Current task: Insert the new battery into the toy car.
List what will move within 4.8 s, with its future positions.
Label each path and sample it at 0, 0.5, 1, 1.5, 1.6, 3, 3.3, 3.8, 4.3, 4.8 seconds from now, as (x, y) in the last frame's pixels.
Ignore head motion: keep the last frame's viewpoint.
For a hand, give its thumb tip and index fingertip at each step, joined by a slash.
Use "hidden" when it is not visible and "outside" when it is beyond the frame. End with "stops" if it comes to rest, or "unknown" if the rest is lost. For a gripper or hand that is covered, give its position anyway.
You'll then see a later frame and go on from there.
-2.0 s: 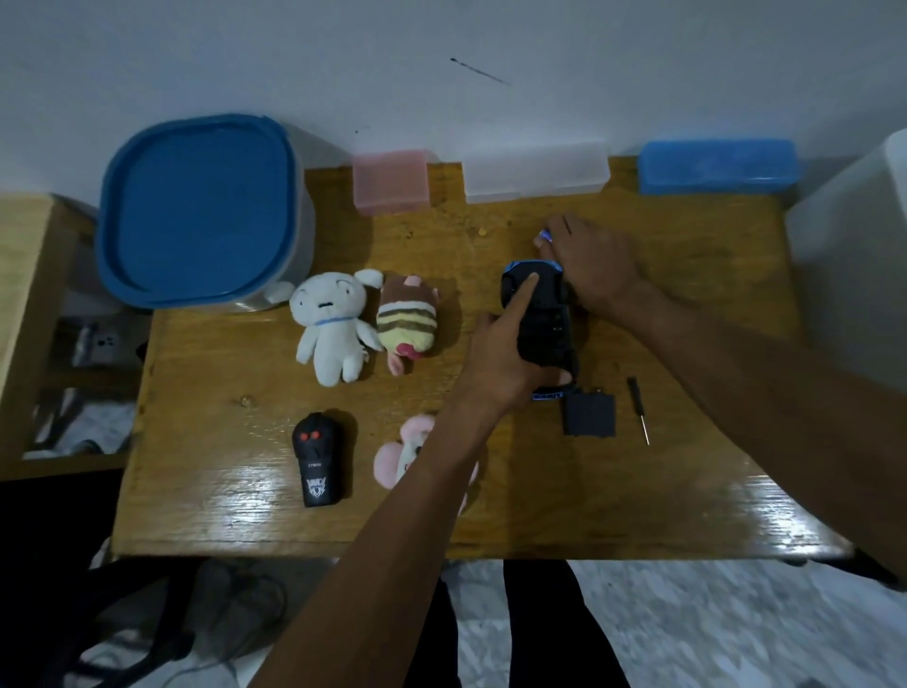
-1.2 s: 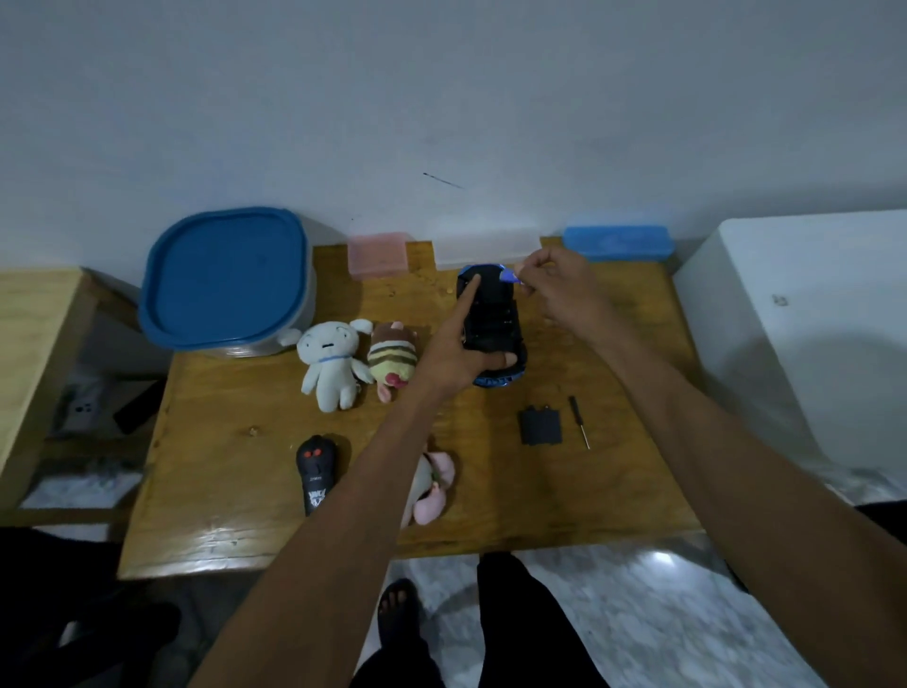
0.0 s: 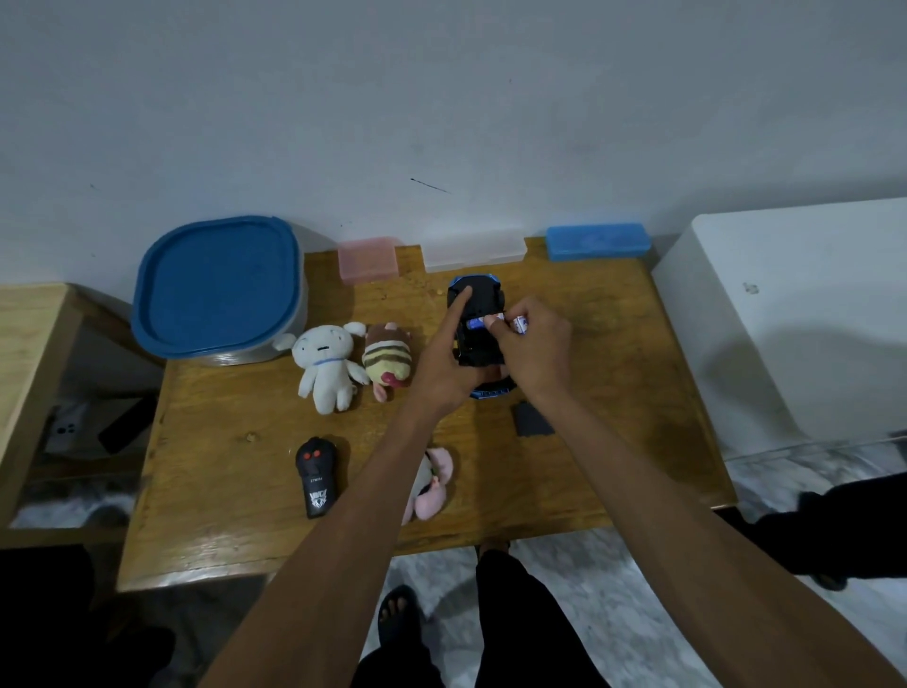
blue and black toy car: (480, 335) (484, 331) (482, 344) (484, 351) stops
blue AA battery: (483, 322) (481, 320) (480, 332) (477, 336) (475, 336) (455, 324) stops
blue AA battery: (520, 325) (521, 315) (537, 335) (518, 306) (514, 309) (487, 338) (500, 333) (492, 353) stops
right hand: (491, 317)/(507, 326) (492, 312)/(504, 322) (526, 323)/(536, 303) (495, 335)/(503, 309) (488, 331)/(497, 311) (481, 325)/(479, 307) (474, 333)/(468, 308) (481, 326)/(484, 293) (483, 331)/(480, 311) (481, 332)/(473, 310)

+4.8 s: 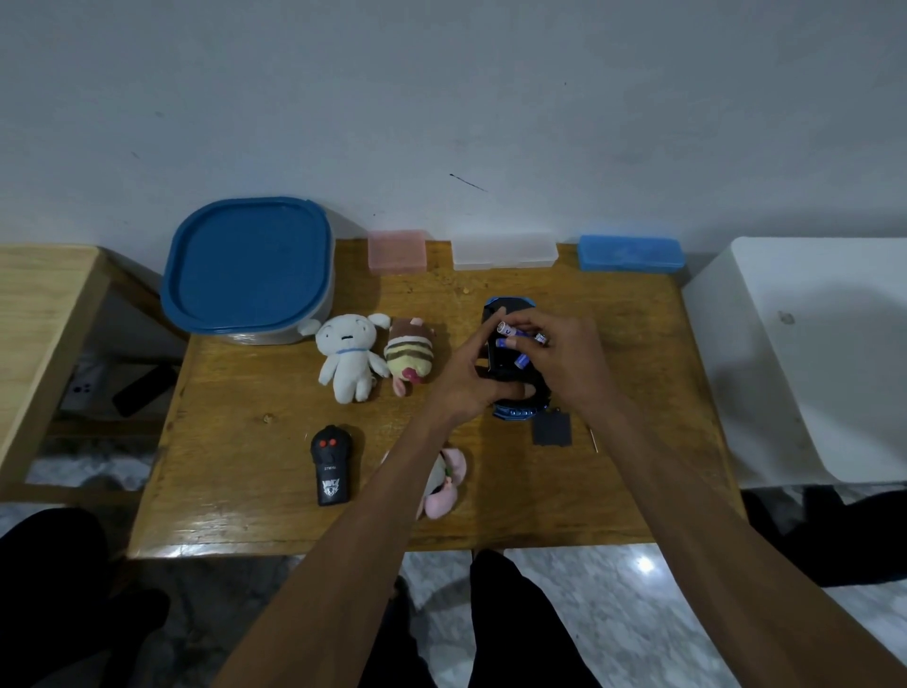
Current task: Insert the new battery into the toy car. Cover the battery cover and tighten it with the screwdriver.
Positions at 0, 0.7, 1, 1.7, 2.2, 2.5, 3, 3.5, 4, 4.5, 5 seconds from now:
blue and black toy car: (514, 359) (509, 348) (508, 342) (511, 327) (511, 336) (505, 336) (506, 344) (509, 344) (513, 340) (517, 355) (519, 353)
blue AA battery: (523, 360) (518, 352) (521, 347) (509, 343) (510, 355) stops
blue AA battery: (516, 332) (522, 306) (569, 297) (558, 342) (550, 329) (530, 323) (487, 337) (505, 342) (515, 349) stops
black battery cover: (551, 428) (551, 428) (551, 428) (551, 428) (551, 428) (551, 428) (551, 428) (551, 428) (551, 428) (547, 427) (576, 383)
left hand: (530, 392)/(506, 313) (526, 386)/(501, 308) (523, 383)/(495, 303) (524, 373)/(502, 290) (521, 379)/(500, 297) (517, 380)/(494, 296) (504, 389)/(495, 310) (517, 384)/(503, 302) (521, 384)/(507, 301) (522, 398)/(506, 314) (525, 399)/(510, 312)
right hand: (512, 338)/(506, 315) (515, 315)/(526, 301) (563, 303)/(556, 291) (527, 339)/(532, 343) (539, 326)/(536, 292) (527, 330)/(523, 308) (494, 344)/(484, 328) (516, 340)/(507, 337) (562, 335)/(555, 326) (537, 435)/(554, 414) (590, 367)/(591, 360)

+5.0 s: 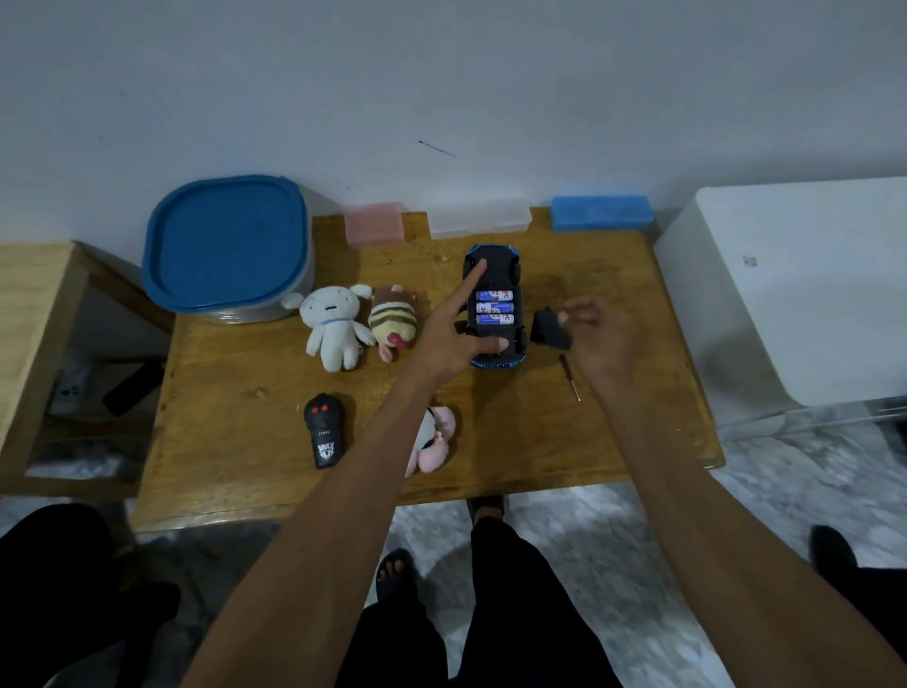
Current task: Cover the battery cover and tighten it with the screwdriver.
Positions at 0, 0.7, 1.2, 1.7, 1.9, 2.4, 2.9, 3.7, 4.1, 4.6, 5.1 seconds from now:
black battery cover: (550, 329) (485, 299) (488, 300) (501, 304) (504, 307) (521, 296) stops
small black screwdriver: (568, 376) (568, 376) (568, 376) (568, 376) (568, 376) (565, 361) (566, 351) (545, 261) (542, 260) (541, 261) (533, 258)
left hand: (504, 350)/(484, 268) (498, 347)/(480, 264) (499, 347)/(481, 266) (511, 343)/(495, 274) (514, 346)/(499, 275) (514, 351)/(503, 287) (516, 356)/(501, 294) (521, 346)/(504, 283) stops
right hand: (564, 316)/(564, 309) (507, 280)/(503, 271) (506, 281)/(504, 270) (508, 278)/(510, 275) (509, 281)/(522, 277) (564, 355)/(571, 362) (567, 355)/(569, 353) (548, 261)/(556, 252) (546, 261)/(553, 252) (545, 260)/(551, 252) (531, 264)/(539, 249)

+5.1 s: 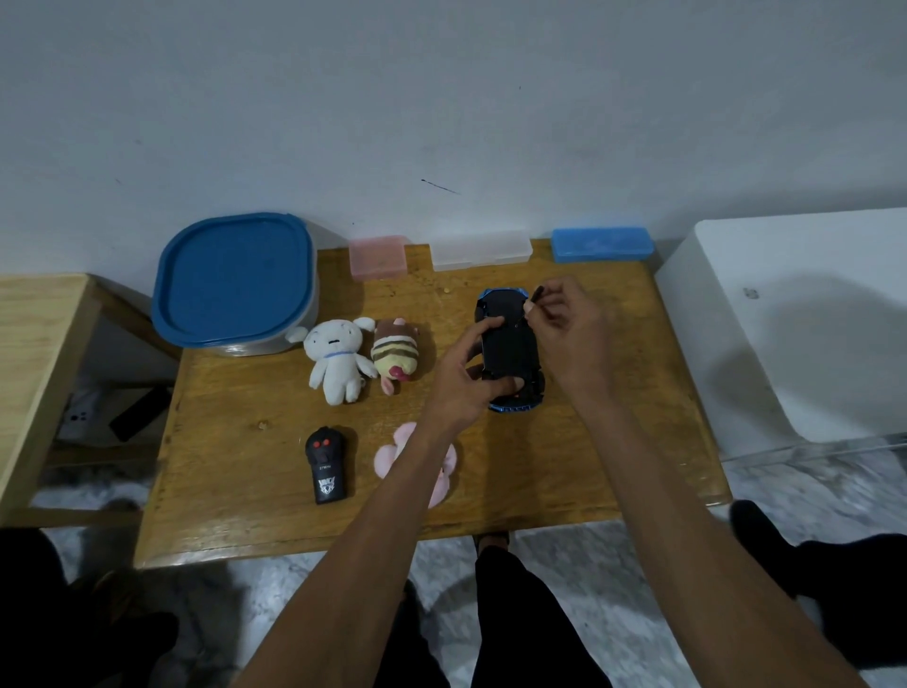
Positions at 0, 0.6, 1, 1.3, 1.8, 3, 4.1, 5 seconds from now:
blue and black toy car: (509, 349) (521, 357) (519, 354) (522, 353) (528, 352) (527, 348) (533, 354) (545, 368)
small black screwdriver: (531, 301) (536, 300) (546, 302) (546, 300) (553, 296) (550, 292) (559, 293) (618, 293)
left hand: (520, 383)/(503, 323) (534, 391)/(515, 329) (533, 388)/(512, 326) (538, 387)/(515, 327) (540, 387)/(518, 324) (540, 377)/(518, 317) (528, 357)/(524, 320) (543, 373)/(537, 312)
right hand: (530, 303)/(538, 289) (528, 295)/(543, 282) (544, 292)/(560, 287) (546, 295)/(553, 291) (550, 292)/(560, 283) (543, 289)/(557, 280) (553, 288)/(569, 279) (620, 281)/(636, 277)

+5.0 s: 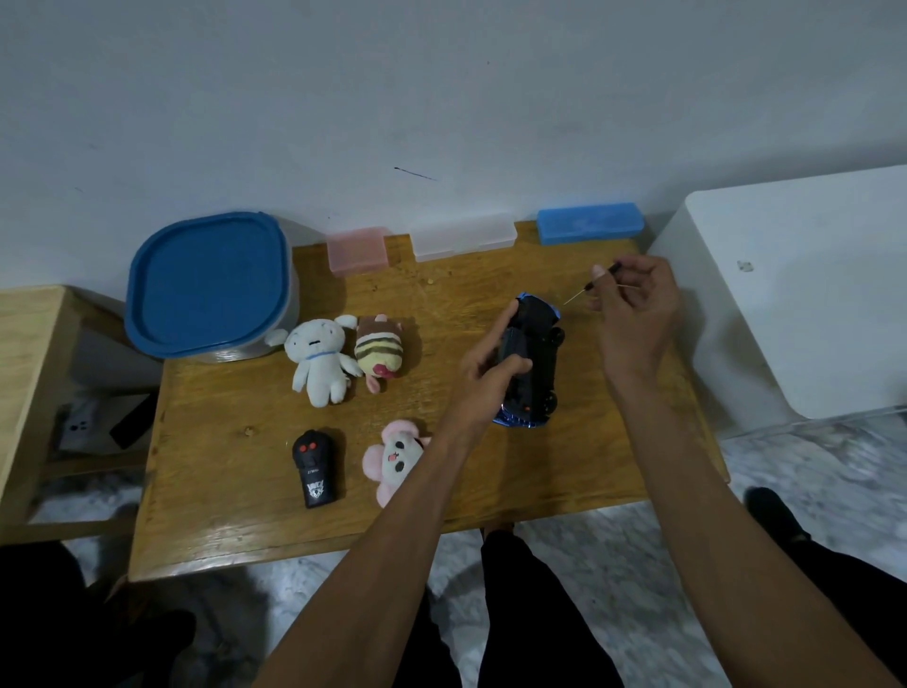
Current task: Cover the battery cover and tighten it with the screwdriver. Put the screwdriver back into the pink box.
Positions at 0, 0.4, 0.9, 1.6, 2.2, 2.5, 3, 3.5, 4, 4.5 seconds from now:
blue and black toy car: (529, 360) (520, 364) (517, 364) (519, 362) (495, 389) stops
small black screwdriver: (595, 281) (599, 279) (563, 290) (527, 287) (395, 246) (378, 250) (371, 246) (362, 206) (358, 253) (359, 256)
left hand: (526, 365)/(517, 302) (515, 340)/(513, 308) (535, 366)/(526, 326) (558, 374)/(528, 334) (360, 277)/(355, 252) (338, 275)/(338, 245) (330, 264)/(333, 233) (326, 264)/(306, 211) (328, 265)/(306, 210) (330, 264)/(295, 215)
right hand: (601, 266)/(618, 260) (607, 264)/(623, 259) (577, 277)/(584, 283) (529, 292)/(518, 283) (386, 252)/(387, 250) (371, 262)/(361, 236) (366, 242)/(357, 234) (360, 210)/(366, 209) (357, 252)/(356, 255) (364, 221)/(363, 215)

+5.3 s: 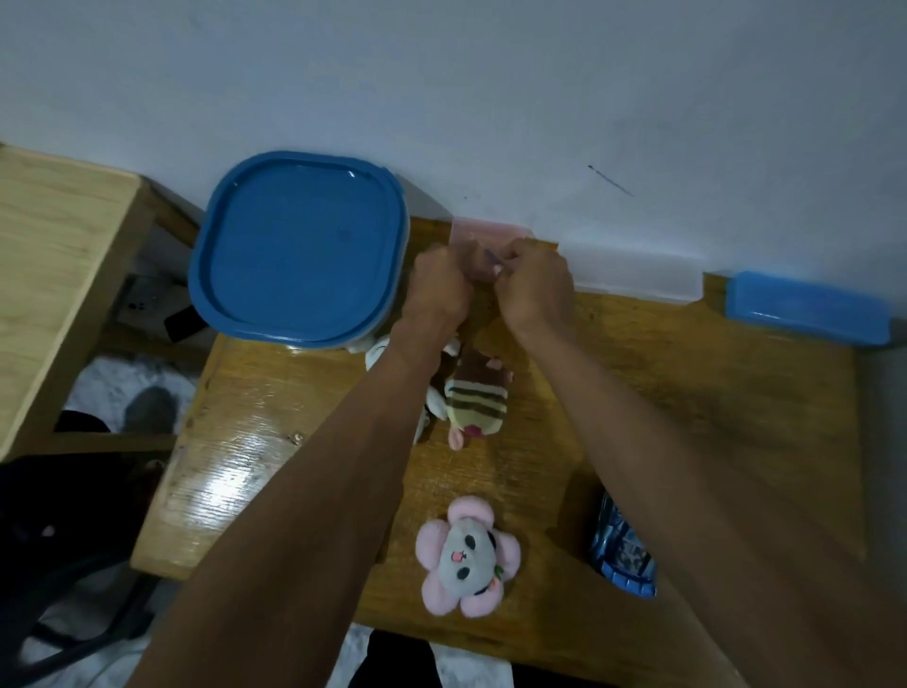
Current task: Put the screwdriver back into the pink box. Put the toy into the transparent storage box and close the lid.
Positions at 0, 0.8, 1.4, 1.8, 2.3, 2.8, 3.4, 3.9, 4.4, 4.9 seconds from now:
large blue container lid: (298, 248) (299, 250) (237, 251) (183, 452) (217, 513) (187, 536) (205, 514) stops
white plush dog: (429, 393) (429, 393) (429, 393) (429, 393) (429, 393) (429, 393) (417, 374) (428, 324) (265, 205) (307, 225)
brown striped plush toy: (478, 394) (478, 394) (478, 394) (478, 394) (478, 394) (478, 394) (480, 388) (521, 318) (339, 199) (347, 223)
left hand: (460, 268)/(478, 256) (278, 290)/(224, 224) (233, 305)/(166, 218) (161, 520)/(131, 403) (215, 549)/(171, 457) (303, 473)/(284, 406) (426, 412)/(413, 343) (447, 367)/(413, 276) (285, 244)/(243, 162) (303, 249)/(298, 191)
right hand: (504, 257)/(496, 256) (317, 287)/(383, 230) (272, 299)/(358, 209) (230, 488)/(316, 411) (250, 551)/(323, 479) (359, 451)/(389, 414) (457, 407)/(498, 348) (495, 349)/(554, 271) (321, 224)/(361, 146) (347, 239)/(362, 193)

